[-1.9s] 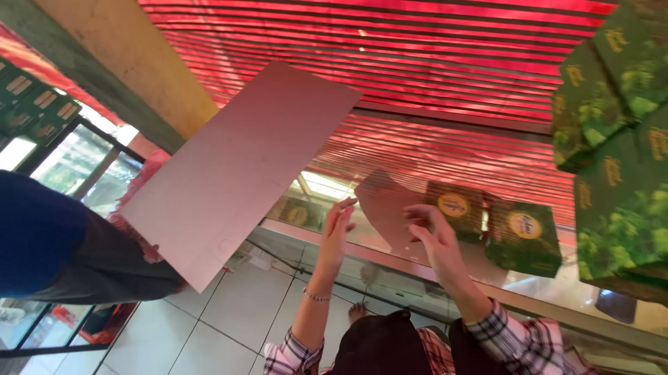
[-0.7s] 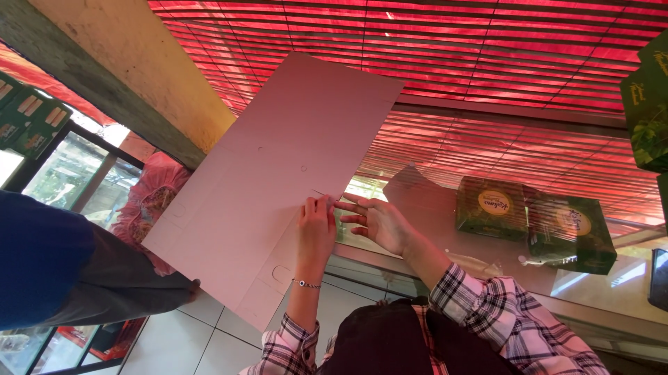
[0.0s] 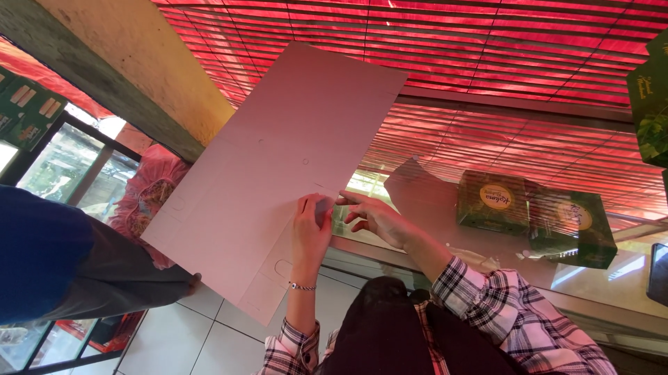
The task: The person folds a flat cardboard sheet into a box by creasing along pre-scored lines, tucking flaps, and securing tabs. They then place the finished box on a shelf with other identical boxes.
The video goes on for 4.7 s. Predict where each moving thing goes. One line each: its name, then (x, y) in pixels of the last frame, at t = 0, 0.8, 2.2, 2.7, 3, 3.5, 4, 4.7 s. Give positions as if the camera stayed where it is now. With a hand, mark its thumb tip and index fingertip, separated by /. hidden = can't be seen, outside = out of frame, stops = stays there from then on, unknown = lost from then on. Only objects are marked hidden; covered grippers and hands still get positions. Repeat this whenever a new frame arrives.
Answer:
cardboard box blank with green printed lid: (279, 172) (282, 173) (390, 177) (418, 187) (421, 189) (421, 192) (336, 140) (373, 173)
left hand: (328, 211)/(323, 197) (347, 225)/(343, 219) (306, 295)/(308, 281) (339, 220)/(338, 211) (336, 228)/(335, 221) (354, 267)/(349, 252) (313, 279)/(294, 257) (449, 281)/(450, 276)
right hand: (353, 206)/(339, 193) (332, 197)/(333, 208) (485, 189)/(480, 181) (517, 193)/(510, 187) (520, 224)/(506, 210) (518, 286)/(508, 275) (553, 269)/(525, 245) (505, 243)/(535, 212)

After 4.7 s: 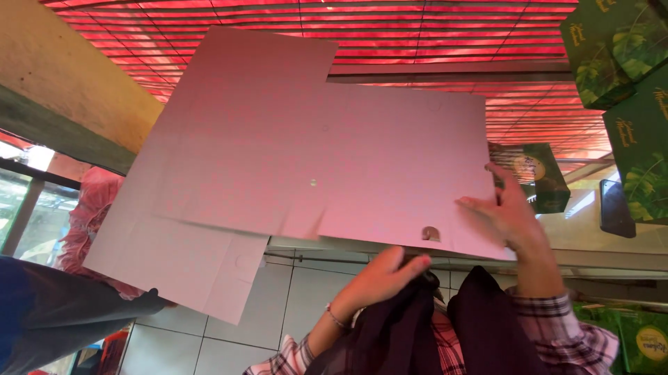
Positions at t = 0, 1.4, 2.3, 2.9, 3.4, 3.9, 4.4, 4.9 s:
cardboard box blank with green printed lid: (329, 158) (317, 190) (350, 185) (321, 188) (313, 185) (378, 182) stops
left hand: (417, 250)/(419, 244) (415, 227)/(408, 195) (381, 217)/(372, 182) (355, 281)/(358, 273) (309, 249)/(310, 232) (346, 226)/(346, 196) (245, 224)/(198, 210) (253, 225)/(217, 211)
right hand: (465, 200)/(488, 164) (413, 167)/(430, 133) (491, 204)/(477, 189) (355, 193)/(360, 158) (354, 189)/(357, 156) (568, 196)/(543, 181) (476, 188)/(473, 170) (367, 242)/(355, 209)

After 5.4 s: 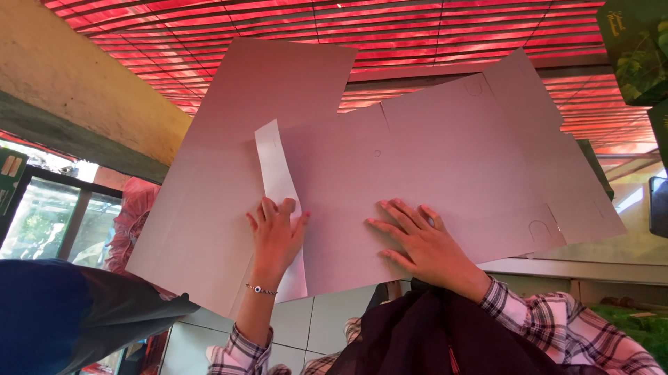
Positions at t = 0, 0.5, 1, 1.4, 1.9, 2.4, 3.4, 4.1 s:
cardboard box blank with green printed lid: (402, 190) (399, 186) (403, 181) (405, 183) (403, 177) (444, 171) (435, 172) (404, 186)
left hand: (308, 219)/(290, 209) (300, 189)/(279, 162) (265, 179)/(263, 168) (247, 198)/(270, 196) (294, 194)/(309, 183) (407, 185)/(386, 152) (302, 207)/(337, 188) (280, 258)/(272, 235)
right hand: (385, 253)/(373, 218) (383, 252)/(370, 216) (381, 238)/(375, 203) (382, 233)/(380, 197) (378, 230)/(376, 195) (407, 257)/(404, 237) (408, 271)/(400, 245) (569, 225)/(586, 190)

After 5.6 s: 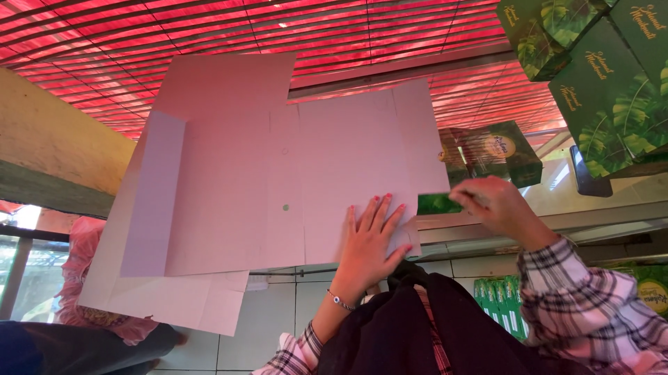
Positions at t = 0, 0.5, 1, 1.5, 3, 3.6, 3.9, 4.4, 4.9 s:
cardboard box blank with green printed lid: (292, 182) (295, 212) (294, 209) (293, 211) (291, 215) (292, 212) (291, 207) (316, 180) (329, 194)
left hand: (409, 246)/(399, 205) (427, 247)/(434, 213) (433, 245)/(432, 210) (433, 250)/(434, 211) (365, 248)/(371, 235) (365, 215)/(353, 206) (360, 218)/(346, 199) (347, 254)/(338, 226) (354, 217)/(346, 220)
right hand: (454, 205)/(452, 200) (436, 180)/(446, 157) (415, 118)/(409, 114) (401, 132)/(392, 113) (334, 166)/(326, 145) (398, 243)/(374, 210) (386, 255)/(378, 210) (413, 214)/(401, 176) (391, 187)/(393, 172)

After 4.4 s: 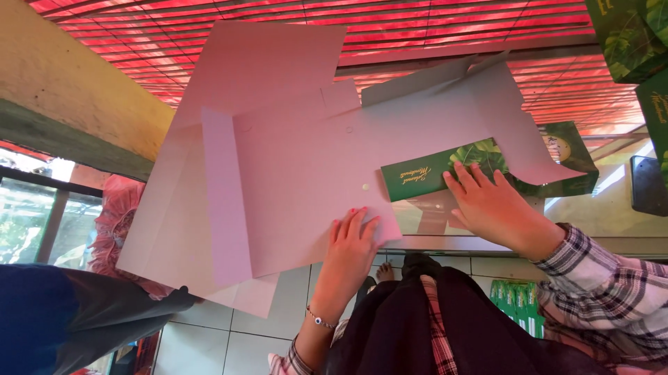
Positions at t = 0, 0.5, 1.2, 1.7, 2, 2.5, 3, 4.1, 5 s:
cardboard box blank with green printed lid: (355, 167) (366, 183) (369, 183) (368, 183) (372, 184) (401, 185) (389, 160) (377, 131) (380, 136)
left hand: (379, 247)/(372, 217) (390, 210)/(379, 211) (413, 242)/(400, 217) (429, 251)/(399, 212) (416, 245)/(393, 205) (263, 246)/(246, 213) (256, 263)/(239, 244) (293, 225)/(275, 211) (331, 214)/(321, 194)
right hand: (453, 214)/(445, 173) (436, 183)/(440, 168) (345, 133)/(333, 107) (372, 167)/(348, 149) (376, 169)/(345, 149) (533, 238)/(528, 256) (524, 183)/(522, 188) (467, 183)/(493, 164) (449, 187)/(440, 150)

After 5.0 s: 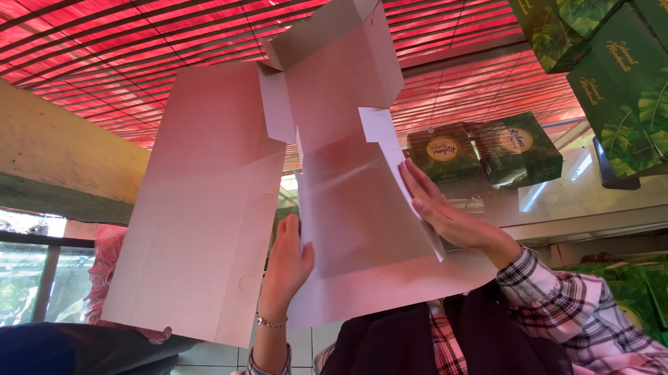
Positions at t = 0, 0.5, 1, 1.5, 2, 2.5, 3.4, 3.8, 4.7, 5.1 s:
cardboard box blank with green printed lid: (344, 161) (349, 161) (349, 160) (350, 158) (352, 158) (354, 162) (359, 157) (360, 156) (357, 160) (360, 163)
left hand: (311, 241)/(299, 224) (336, 225)/(326, 215) (355, 221)/(331, 190) (350, 219)/(325, 190) (341, 237)/(319, 205) (311, 296)/(298, 284) (355, 313)/(359, 282) (350, 306)/(353, 278) (320, 295)/(330, 274) (355, 312)/(361, 276)
right hand: (414, 201)/(402, 166) (391, 224)/(380, 187) (390, 225)/(379, 188) (393, 215)/(394, 173) (398, 198)/(396, 160) (483, 229)/(492, 231) (457, 291)/(445, 277) (442, 297)/(427, 276) (437, 288)/(428, 264) (435, 298)/(408, 293)

